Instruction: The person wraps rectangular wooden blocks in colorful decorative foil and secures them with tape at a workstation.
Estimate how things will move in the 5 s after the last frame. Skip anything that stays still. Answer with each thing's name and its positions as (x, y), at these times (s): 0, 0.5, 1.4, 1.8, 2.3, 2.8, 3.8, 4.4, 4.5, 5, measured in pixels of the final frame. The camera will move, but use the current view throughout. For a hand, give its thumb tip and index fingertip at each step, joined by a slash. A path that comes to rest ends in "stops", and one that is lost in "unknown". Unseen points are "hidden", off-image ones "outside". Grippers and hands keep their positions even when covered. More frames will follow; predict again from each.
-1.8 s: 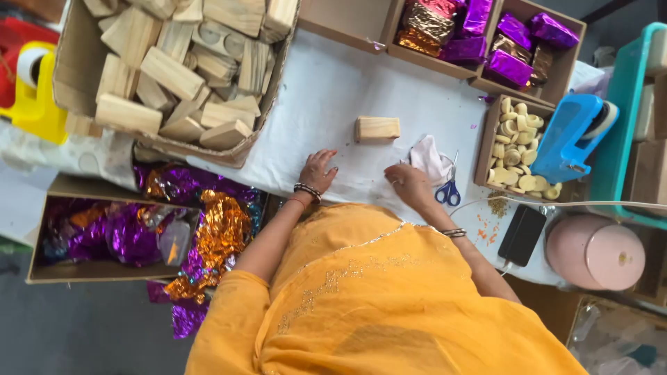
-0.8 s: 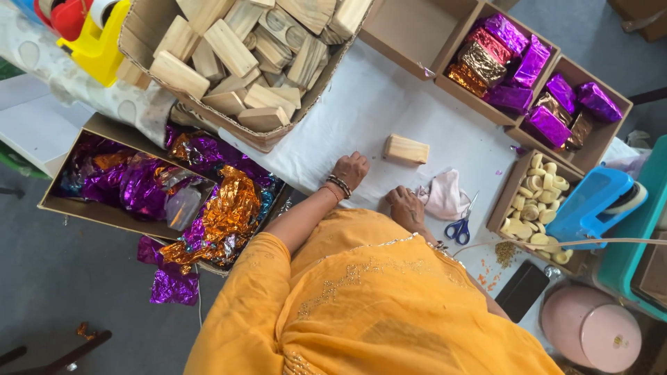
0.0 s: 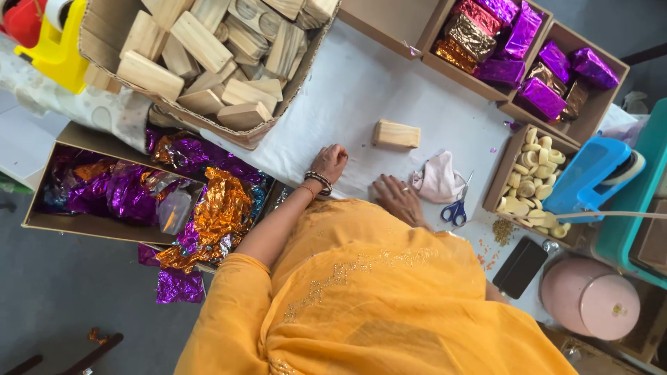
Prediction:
left hand: (345, 157)/(343, 154) (345, 159)/(343, 157) (347, 161)/(346, 158) (349, 163)/(348, 160) (371, 173)/(370, 171) (379, 172)/(382, 175) (383, 179)/(383, 183) outside outside outside/(573, 374)
right hand: (378, 200)/(376, 182) (409, 182)/(409, 169) (395, 210)/(390, 202) (389, 209)/(391, 207) (386, 188)/(386, 187) (385, 183)/(388, 178) (392, 187)/(396, 185) (438, 190)/(455, 175) stops

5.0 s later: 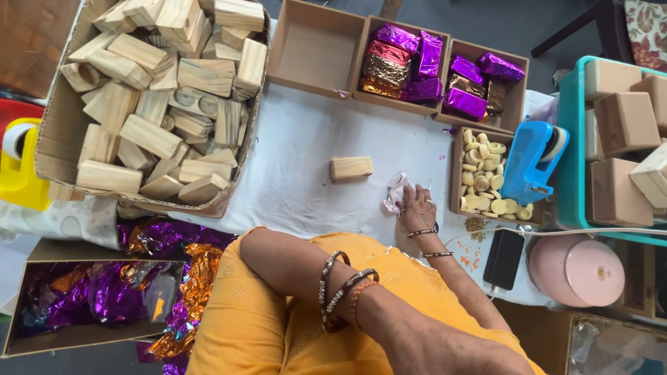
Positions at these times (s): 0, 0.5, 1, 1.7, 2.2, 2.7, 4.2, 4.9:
rectangular wooden block: (351, 168) (351, 168) (351, 168) (351, 168) (350, 171) (344, 164) (350, 198) (357, 183)
left hand: (476, 294)/(483, 289) (349, 223)/(354, 219) (502, 307)/(514, 303) (351, 162)/(346, 155) (340, 184)/(342, 158) (341, 181)/(332, 159) (341, 209)/(339, 187) (327, 193)/(322, 174)
right hand: (398, 203)/(407, 187) (398, 204)/(407, 188) (399, 202)/(408, 186) (396, 206)/(404, 189) (395, 206)/(403, 188) (395, 204)/(403, 187) (358, 210)/(356, 190) (364, 186)/(370, 178)

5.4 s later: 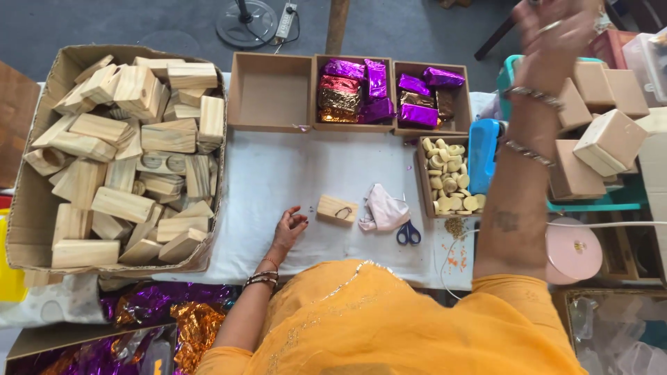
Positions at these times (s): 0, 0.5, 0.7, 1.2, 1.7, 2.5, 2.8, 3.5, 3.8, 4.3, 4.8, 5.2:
rectangular wooden block: (337, 209) (337, 209) (337, 209) (337, 209) (342, 209) (339, 211) (343, 210) (341, 213) (341, 215) (343, 190) (345, 195) (350, 209)
left hand: (306, 222)/(300, 207) (308, 221)/(302, 207) (310, 219)/(304, 205) (316, 217)/(308, 202) (338, 220)/(340, 190) (332, 222)/(334, 200) (339, 226)/(333, 202) (338, 233)/(329, 202) (313, 241)/(299, 215) (315, 243)/(303, 218) stops
right hand: (579, 5)/outside (456, 67)/(453, 41) (381, 193)/(379, 168) (385, 241)/(378, 208) (384, 239)/(375, 207) (380, 241)/(373, 208) (381, 240)/(374, 209) (342, 226)/(347, 207) (343, 222)/(344, 208) (347, 198)/(349, 185) (349, 207)/(348, 194) (370, 210)/(378, 189)

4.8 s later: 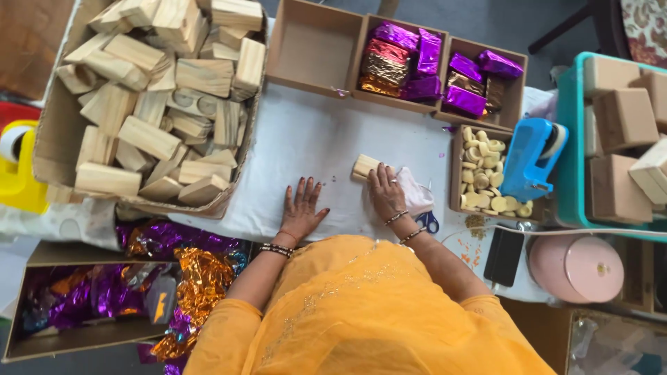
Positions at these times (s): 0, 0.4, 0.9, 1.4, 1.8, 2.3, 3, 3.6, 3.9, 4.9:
purple and silver foil sheet: hidden hidden hidden (110, 300) (110, 300) (110, 300) (107, 301) (66, 259) (199, 215) (373, 203)
left hand: (327, 210)/(319, 182) (330, 212)/(321, 186) (261, 204)/(257, 197) (143, 268)/(147, 266) (161, 278)/(159, 278) (171, 270)/(171, 270) (123, 267)/(117, 262) (131, 256)/(137, 228) (249, 240)/(270, 207) (379, 214)/(369, 197)
right hand: (371, 183)/(373, 169) (391, 191)/(405, 171) (403, 205)/(412, 189) (407, 202)/(417, 185) (412, 201)/(425, 185) (411, 196)/(427, 178) (408, 195)/(420, 178) (408, 184)/(419, 176) (367, 182)/(367, 162) (380, 207)/(382, 182)

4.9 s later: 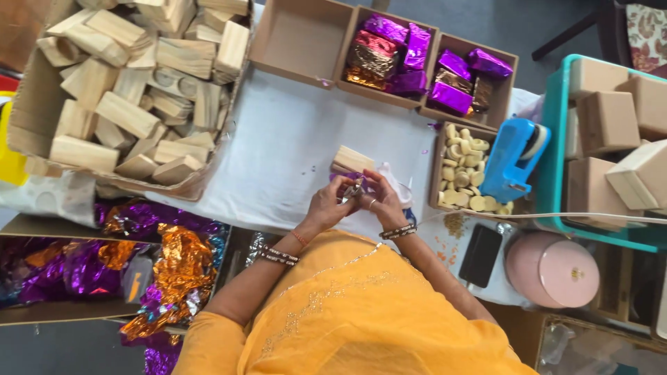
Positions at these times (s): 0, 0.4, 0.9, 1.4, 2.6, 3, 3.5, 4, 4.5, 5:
rectangular wooden block: (352, 162) (352, 162) (352, 162) (340, 155) (393, 158) (384, 159) stops
purple and silver foil sheet: (352, 187) (367, 194) (326, 190) (286, 181) (292, 179) (293, 179) (297, 162) (291, 164) (300, 167) (302, 165)
left hand: (361, 201)/(352, 184) (358, 196)/(353, 192) (298, 160)/(297, 158) (269, 157)/(266, 154) (275, 163)/(272, 159) (276, 162)/(273, 158) (278, 145)/(275, 145) (270, 145)/(267, 136) (323, 204)/(319, 202) (296, 167)/(297, 145)
right hand: (363, 195)/(366, 171) (371, 211)/(369, 180) (359, 195)/(354, 184) (336, 191)/(336, 156) (387, 178)/(411, 158) (345, 196)/(348, 182) (324, 175)/(327, 160) (334, 205)/(325, 182) (333, 195)/(324, 170) (325, 204)/(322, 170)

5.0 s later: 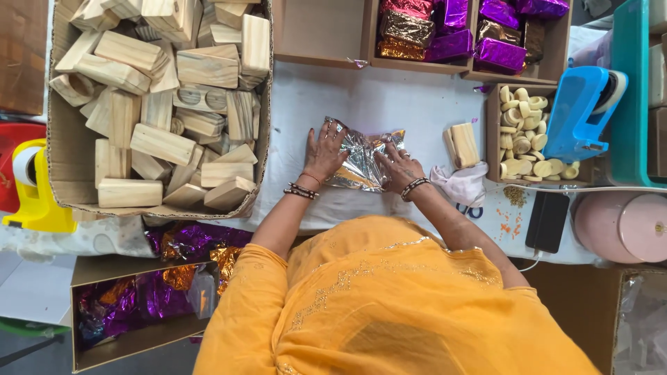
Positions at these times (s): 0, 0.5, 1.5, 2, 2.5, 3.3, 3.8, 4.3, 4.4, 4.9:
rectangular wooden block: (461, 146) (461, 146) (461, 146) (461, 146) (458, 138) (459, 139) (449, 142) (401, 154) (396, 159) (413, 147)
purple and silver foil sheet: (362, 157) (359, 158) (360, 163) (362, 163) (364, 166) (365, 165) (367, 168) (376, 142) (371, 146) (366, 148)
left hand: (348, 154)/(345, 129) (338, 157)/(331, 135) (363, 174)/(360, 147) (362, 179)/(361, 151) (362, 179)/(362, 152) (364, 178)/(365, 150) (365, 185)/(375, 164) (367, 159)/(361, 130) (364, 160)/(360, 130) (369, 180)/(365, 149)
right hand: (386, 190)/(377, 153) (385, 187)/(379, 154) (360, 172)/(367, 144) (378, 177)/(387, 147) (437, 148)/(453, 122) (451, 157)/(472, 133) (435, 160)/(462, 138) (394, 172)/(410, 143) (390, 176)/(403, 148) (410, 166)/(425, 140)

